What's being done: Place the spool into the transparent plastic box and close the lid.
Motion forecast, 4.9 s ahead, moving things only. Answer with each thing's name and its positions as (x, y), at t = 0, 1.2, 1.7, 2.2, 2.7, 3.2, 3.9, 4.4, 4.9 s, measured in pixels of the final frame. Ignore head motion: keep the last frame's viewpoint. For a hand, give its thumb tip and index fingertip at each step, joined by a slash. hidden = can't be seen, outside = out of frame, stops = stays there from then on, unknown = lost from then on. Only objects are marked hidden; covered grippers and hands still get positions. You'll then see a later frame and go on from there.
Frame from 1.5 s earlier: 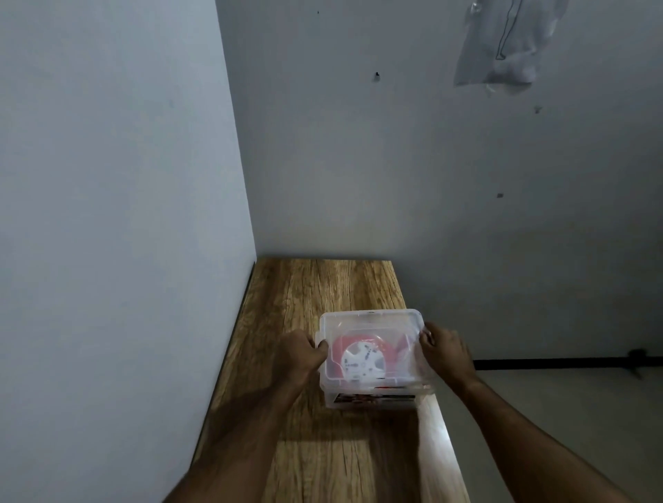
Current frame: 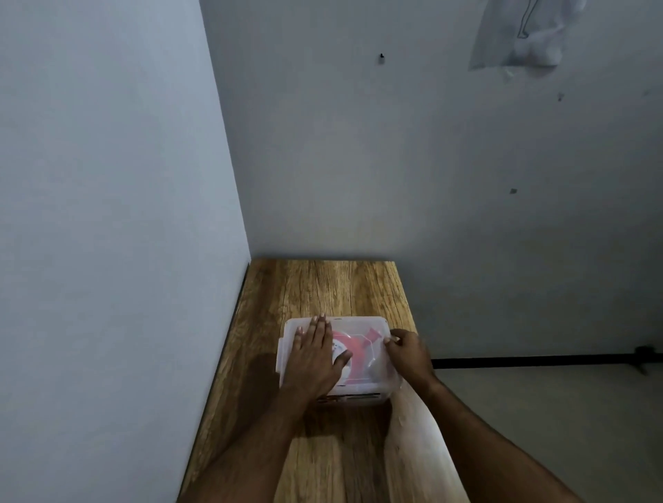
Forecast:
transparent plastic lid: (337, 355) (332, 343) (335, 343) (334, 343) (335, 342) (333, 342) (333, 305) (330, 261) (329, 258)
transparent plastic box with red latches: (340, 373) (340, 373) (336, 355) (335, 354) (336, 353) (334, 354) (335, 318) (331, 274) (330, 271)
left hand: (349, 350)/(326, 318) (331, 349)/(320, 324) (290, 327)/(280, 331) (294, 327)/(278, 331) (288, 327)/(283, 332) (300, 332)/(289, 344) (301, 301)/(294, 302) (303, 258)/(301, 264) (309, 246)/(294, 254)
right hand: (389, 339)/(385, 337) (332, 345)/(340, 323) (340, 345)/(345, 324) (339, 344)/(344, 324) (338, 349)/(344, 330) (367, 331)/(377, 323) (367, 295)/(364, 293) (359, 250)/(356, 251) (353, 250)/(363, 250)

